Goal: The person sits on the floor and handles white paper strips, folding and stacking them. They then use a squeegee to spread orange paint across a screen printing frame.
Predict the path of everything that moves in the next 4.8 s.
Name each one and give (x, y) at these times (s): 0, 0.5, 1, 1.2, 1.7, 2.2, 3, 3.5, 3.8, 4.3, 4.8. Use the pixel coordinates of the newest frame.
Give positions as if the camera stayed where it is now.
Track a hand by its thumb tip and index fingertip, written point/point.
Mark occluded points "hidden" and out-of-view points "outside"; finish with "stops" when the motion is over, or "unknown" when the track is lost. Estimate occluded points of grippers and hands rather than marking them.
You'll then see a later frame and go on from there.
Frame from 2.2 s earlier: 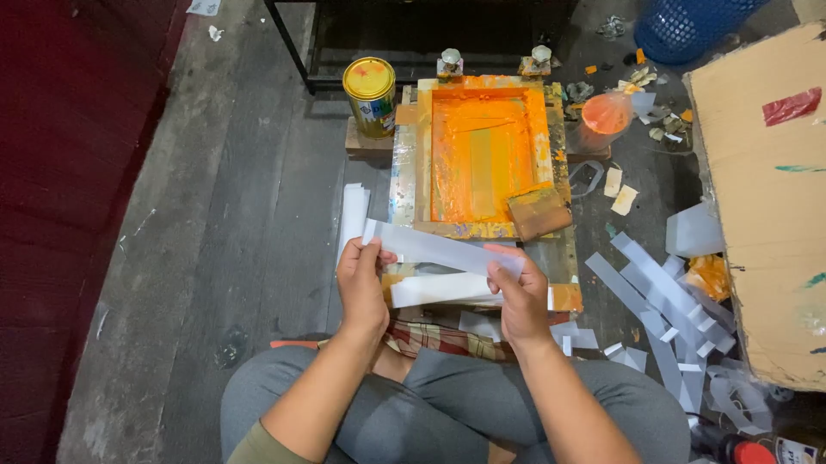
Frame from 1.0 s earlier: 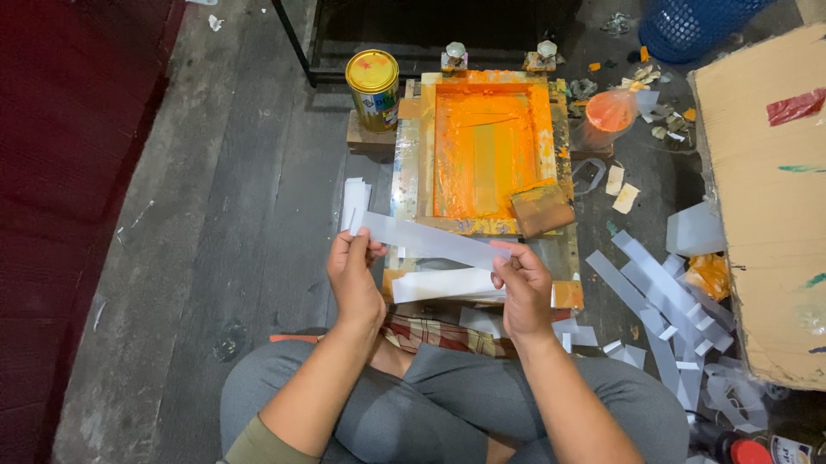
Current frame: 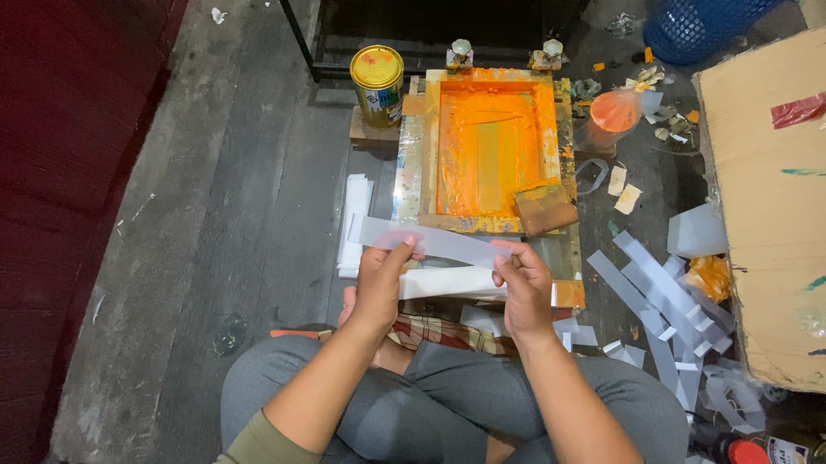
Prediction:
translucent white paper strip: (431, 242) (431, 243) (422, 253) (419, 257) (431, 250) (440, 240) (442, 229) (449, 234) (461, 237) (475, 239) (510, 265)
left hand: (414, 235)/(419, 243) (422, 242)/(426, 246) (442, 262)/(435, 255) (451, 265)/(450, 264) (437, 250)/(444, 258) (411, 231)/(420, 240) (380, 219)/(377, 214) (382, 225)/(382, 220) (374, 229)/(389, 223) (408, 235)/(401, 223) (442, 261)/(435, 248)
right hand: (499, 259)/(496, 241) (497, 259)/(495, 241) (490, 262)/(485, 246) (483, 265)/(477, 255) (493, 260)/(489, 253) (506, 252)/(504, 244) (511, 249)/(512, 237) (520, 248)/(519, 237) (532, 254)/(528, 240) (537, 249)/(552, 218) (500, 261)/(495, 238)

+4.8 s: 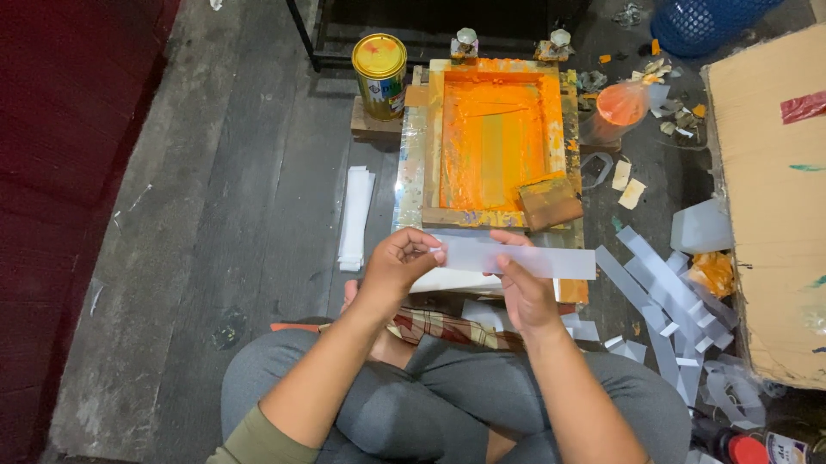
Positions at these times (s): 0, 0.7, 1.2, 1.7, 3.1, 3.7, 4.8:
translucent white paper strip: (514, 260) (509, 259) (509, 258) (510, 260) (490, 251) (451, 232) (485, 267)
left hand: (445, 256)/(438, 243) (448, 256)/(442, 244) (443, 253)/(441, 244) (448, 257)/(445, 247) (418, 240)/(411, 229) (383, 219)/(369, 207) (406, 291)/(424, 277)
right hand: (504, 257)/(499, 233) (502, 253)/(497, 236) (498, 253)/(493, 235) (494, 254)/(489, 237) (504, 246)/(499, 232) (521, 238)/(517, 220) (557, 236)/(567, 226)

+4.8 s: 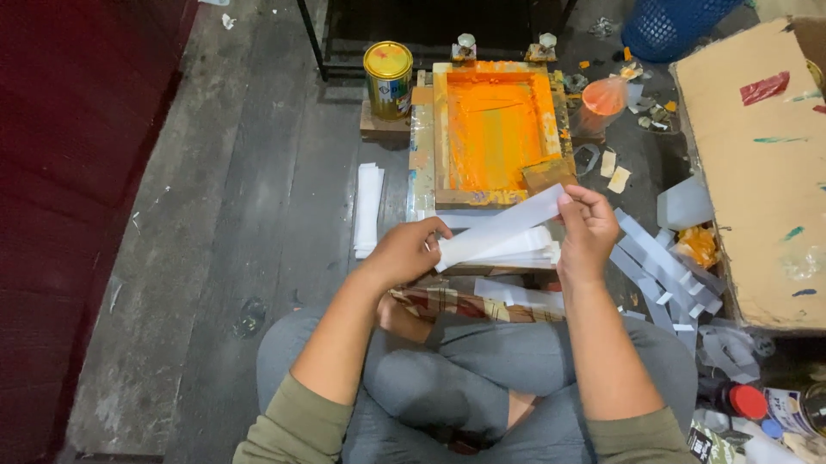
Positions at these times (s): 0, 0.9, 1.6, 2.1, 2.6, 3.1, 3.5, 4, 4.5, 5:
translucent white paper strip: (501, 227) (361, 171) (362, 199) (359, 202) (363, 204) stops
left hand: (432, 252)/(446, 240) (340, 212)/(340, 206) (349, 225)/(351, 229) (361, 224)/(338, 215) (371, 226)/(361, 219) (360, 249)/(352, 226) (364, 254)/(354, 226) stops
right hand: (563, 197)/(570, 188) (375, 138)/(373, 132) (370, 163)/(364, 163) (357, 181)/(353, 158) (354, 198)/(355, 174) (354, 196)/(349, 162) stops

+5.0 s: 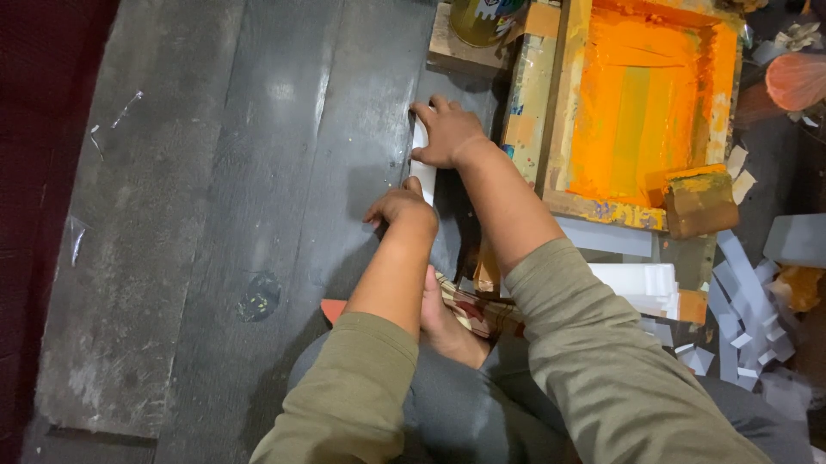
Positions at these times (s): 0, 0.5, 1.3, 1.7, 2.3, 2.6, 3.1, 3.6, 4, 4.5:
translucent white paper strip: hidden hidden hidden hidden hidden hidden hidden (624, 278) (621, 265) (647, 265)
loose stack of white paper strips: (622, 284) (622, 284) (622, 284) (603, 309) (596, 290) (598, 294) (613, 301) (634, 317) stops
left hand: (412, 237)/(401, 194) (412, 233)/(405, 195) (486, 206)/(480, 185) (587, 335)/(585, 270) (562, 309)/(557, 267) (563, 309)/(558, 267) (594, 315)/(589, 275) (600, 307)/(599, 263) (552, 257)/(541, 218) (551, 251)/(541, 235)
right hand: (409, 152)/(413, 108) (410, 140)/(416, 92) (701, 302)/(797, 248) (627, 319)/(642, 260) (632, 308)/(626, 272) (636, 307)/(629, 275) (631, 312)/(627, 273) (646, 306)/(648, 268) (668, 304)/(680, 257) (746, 303)/(742, 243)

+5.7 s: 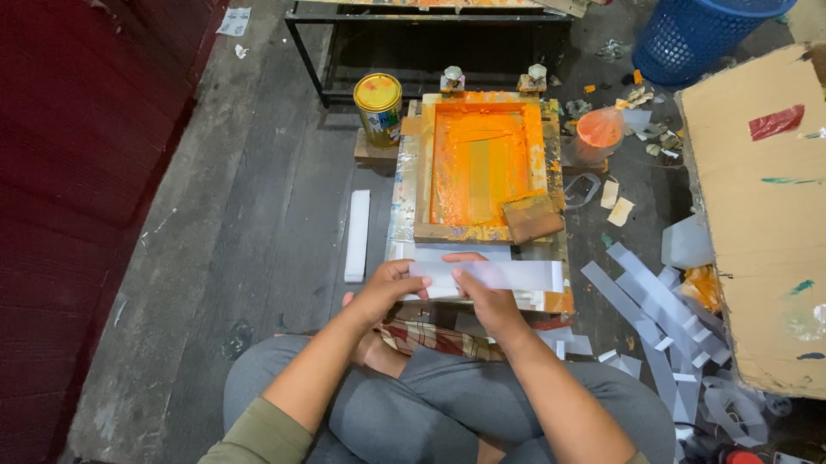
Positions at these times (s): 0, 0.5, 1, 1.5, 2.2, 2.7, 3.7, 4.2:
translucent white paper strip: (485, 275) (469, 268) (468, 269) (459, 268) (460, 268) (459, 268) (459, 268) (472, 262)
left hand: (430, 281)/(429, 282) (412, 267)/(415, 266) (412, 266)/(415, 268) (428, 281)/(428, 283) (427, 279)/(427, 283) (428, 280)/(429, 283) (430, 282)/(430, 285) (429, 283)/(431, 290)

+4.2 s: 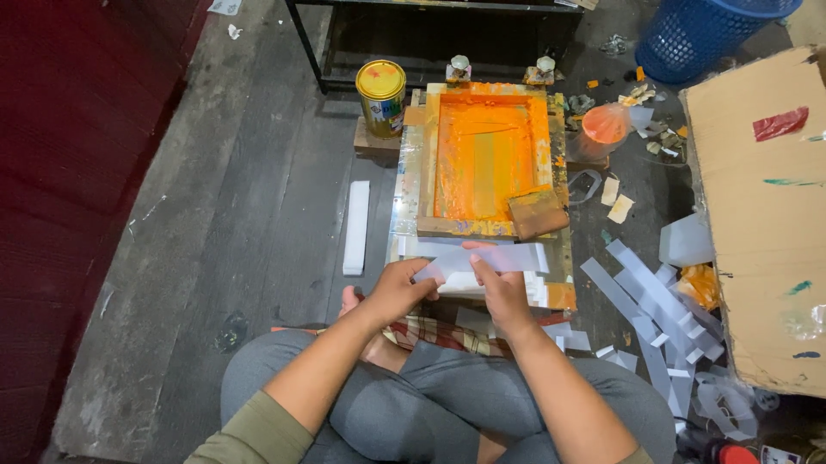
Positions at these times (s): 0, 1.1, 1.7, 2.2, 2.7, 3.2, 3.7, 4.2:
translucent white paper strip: (479, 259) (480, 259) (453, 247) (449, 243) (452, 238) (458, 225) (470, 248) (473, 252)
left hand: (435, 279)/(437, 287) (426, 272)/(433, 275) (403, 250)/(408, 260) (411, 244)/(413, 241) (395, 244)/(403, 234) (412, 248)/(418, 228) (413, 249)/(417, 236) (413, 253)/(417, 241)
right hand: (477, 259)/(465, 246) (484, 253)/(475, 243) (492, 247)/(488, 236) (490, 251)/(484, 243) (495, 248)/(494, 235) (512, 243)/(512, 230) (522, 244)/(529, 223) (514, 246)/(523, 223)

